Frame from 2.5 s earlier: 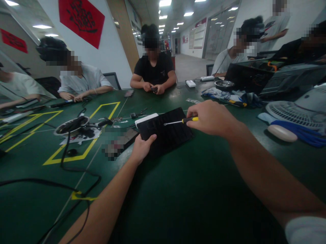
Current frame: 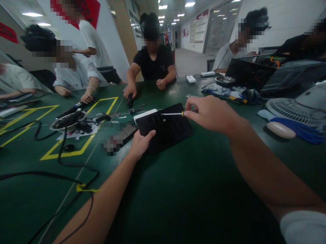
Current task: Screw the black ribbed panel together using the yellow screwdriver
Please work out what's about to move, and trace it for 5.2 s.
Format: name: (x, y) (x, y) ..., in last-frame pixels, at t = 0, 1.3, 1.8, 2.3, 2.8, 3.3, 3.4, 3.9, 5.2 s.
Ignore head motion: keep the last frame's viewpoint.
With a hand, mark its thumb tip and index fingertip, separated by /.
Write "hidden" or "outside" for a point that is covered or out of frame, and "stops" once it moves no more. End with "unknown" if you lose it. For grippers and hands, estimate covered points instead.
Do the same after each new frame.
yellow and black screwdriver: (183, 114) (184, 117) (183, 115) (182, 116) (183, 117) (183, 118) (182, 119) (183, 110) (201, 115)
right hand: (186, 112)/(187, 112) (188, 116)/(188, 115) (187, 115)/(186, 112) (186, 116)/(186, 113) (185, 116)/(188, 116) (185, 117)/(187, 116) (185, 120)/(187, 116) (186, 110)/(189, 112) (198, 119)/(200, 119)

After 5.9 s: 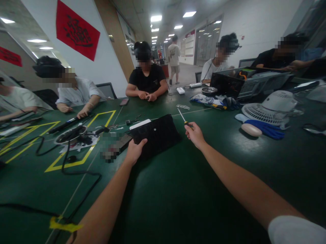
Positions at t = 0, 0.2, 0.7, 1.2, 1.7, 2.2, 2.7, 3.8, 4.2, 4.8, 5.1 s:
yellow and black screwdriver: (186, 123) (186, 123) (187, 122) (188, 124) (175, 114) (177, 126) (174, 126) (171, 124) stops
right hand: (184, 126)/(186, 127) (184, 125)/(186, 126) (185, 125)/(188, 126) (185, 126)/(189, 127) (178, 120)/(180, 114) (182, 127)/(181, 125) (180, 128)/(179, 125) (177, 124)/(175, 121) (176, 125)/(174, 122) (176, 126)/(174, 123) (174, 127)/(175, 125)

